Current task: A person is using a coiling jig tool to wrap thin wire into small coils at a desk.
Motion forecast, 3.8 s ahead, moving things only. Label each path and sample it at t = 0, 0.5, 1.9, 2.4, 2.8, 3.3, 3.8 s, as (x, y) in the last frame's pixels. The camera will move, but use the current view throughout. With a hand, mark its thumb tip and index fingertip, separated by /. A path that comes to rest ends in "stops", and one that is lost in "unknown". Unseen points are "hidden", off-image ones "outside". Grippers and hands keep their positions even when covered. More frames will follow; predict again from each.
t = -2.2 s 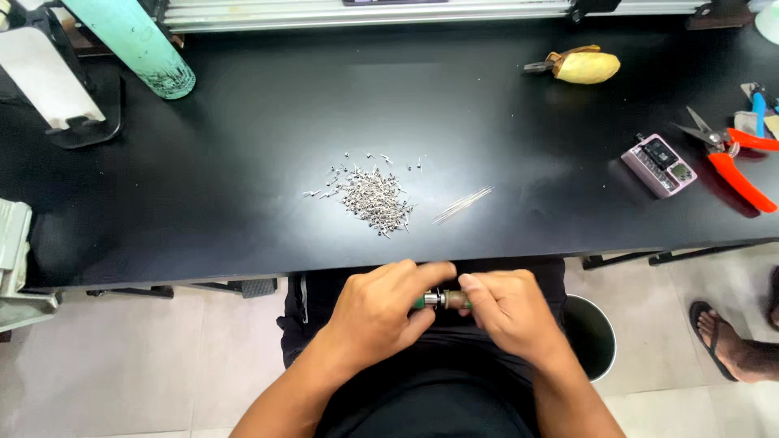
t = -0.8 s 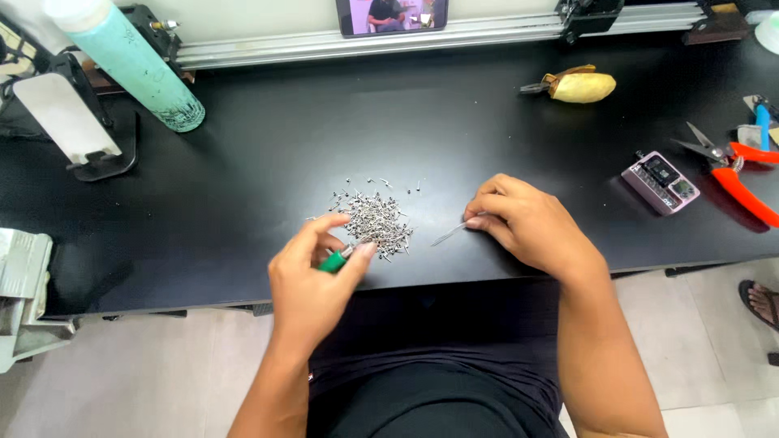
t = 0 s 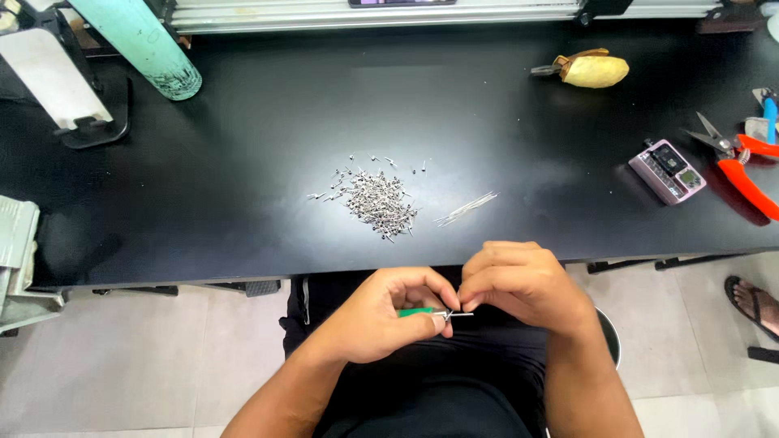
green-handled coiling mandrel: (424, 314) (417, 299) (420, 322) (417, 315) (413, 312) (356, 240) (391, 284)
brass and green coiling winder: hidden (491, 291) (449, 318) (443, 312) (449, 311) (527, 203) hidden
thin silver wire: (453, 311) (435, 273) (432, 321) (425, 316) (432, 309) hidden hidden
left hand: (448, 320)/(456, 309) (430, 310)/(437, 287) (419, 323)/(434, 311) (410, 315)/(423, 310) (416, 321)/(434, 269) (385, 236)/(368, 203) (419, 283)/(424, 262)
right hand: (459, 293)/(464, 302) (484, 304)/(474, 267) (462, 304)/(453, 315) (450, 335)/(442, 308) (453, 299)/(450, 330) (498, 210)/(491, 197) (483, 198)/(487, 206)

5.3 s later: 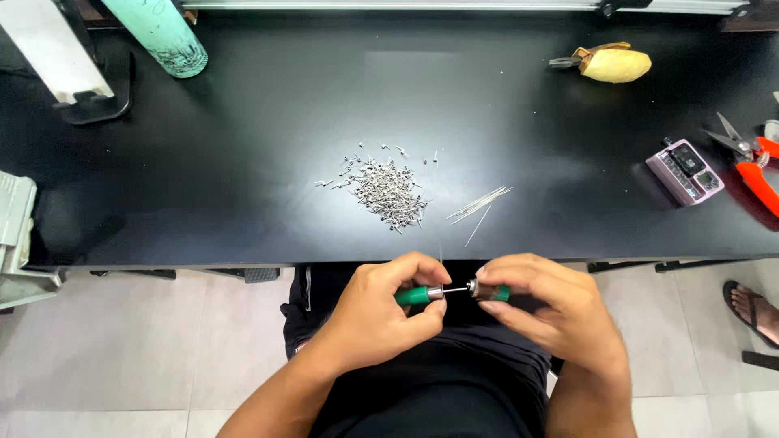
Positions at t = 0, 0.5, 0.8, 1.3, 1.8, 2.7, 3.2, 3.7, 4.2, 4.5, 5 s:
green-handled coiling mandrel: (419, 294) (421, 307) (430, 302) (431, 308) (432, 311) (373, 237) (401, 282) (434, 308) (425, 292) (425, 295) (436, 306)
brass and green coiling winder: (488, 291) (461, 306) (470, 303) (466, 308) (465, 308) hidden hidden hidden (499, 279) (485, 291) (472, 305)
thin silver wire: (441, 266) (450, 280) (449, 281) (448, 297) (446, 310) hidden hidden hidden hidden hidden hidden
thin silver wire: hidden hidden hidden hidden hidden hidden (474, 202) (469, 308) (448, 263) (445, 271) (454, 294)
left hand: (439, 305)/(444, 287) (439, 319)/(453, 298) (447, 319)/(439, 283) (434, 310)/(459, 278) (432, 314)/(453, 300) (398, 239)/(390, 198) (430, 286)/(436, 267) (460, 316)/(468, 297) (441, 302)/(451, 282) (444, 305)/(448, 282) (449, 326)/(460, 280)
right hand: (482, 303)/(484, 284) (483, 326)/(477, 329) (481, 284)/(504, 313) (476, 288)/(484, 324) (473, 290)/(473, 326) (525, 220)/(513, 195) (493, 193)/(493, 197) (484, 290)/(481, 298) (497, 294)/(486, 263) (489, 304)/(486, 296) (488, 280)/(487, 322)

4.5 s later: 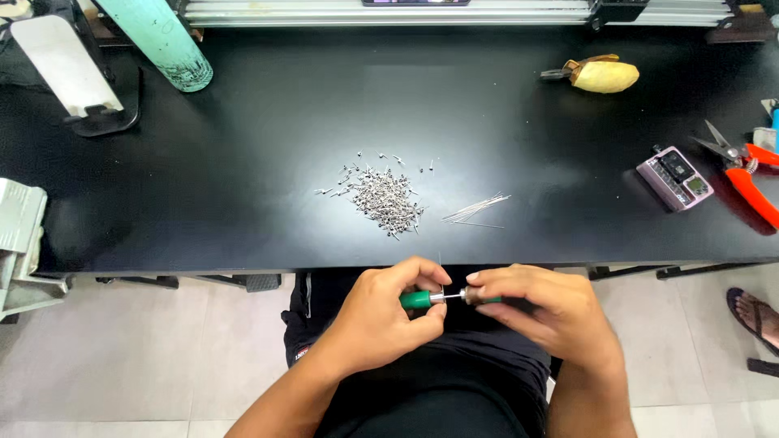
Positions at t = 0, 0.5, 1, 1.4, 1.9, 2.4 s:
green-handled coiling mandrel: (421, 299) (432, 310) (431, 313) (429, 312) (427, 310) (354, 228)
brass and green coiling winder: (480, 294) (468, 309) (463, 311) (462, 308) (462, 312) (524, 214)
thin silver wire: (441, 275) (450, 298) (446, 312) (445, 309) (445, 309) hidden
left hand: (439, 309)/(444, 286) (445, 329)/(454, 283) (431, 312)/(450, 300) (431, 311)/(454, 300) (429, 320)/(451, 269) (388, 221)/(372, 197)
right hand: (483, 307)/(480, 299) (483, 284)/(483, 326) (471, 291)/(458, 316) (470, 289)/(471, 325) (466, 307)/(454, 316) (502, 231)/(499, 196)

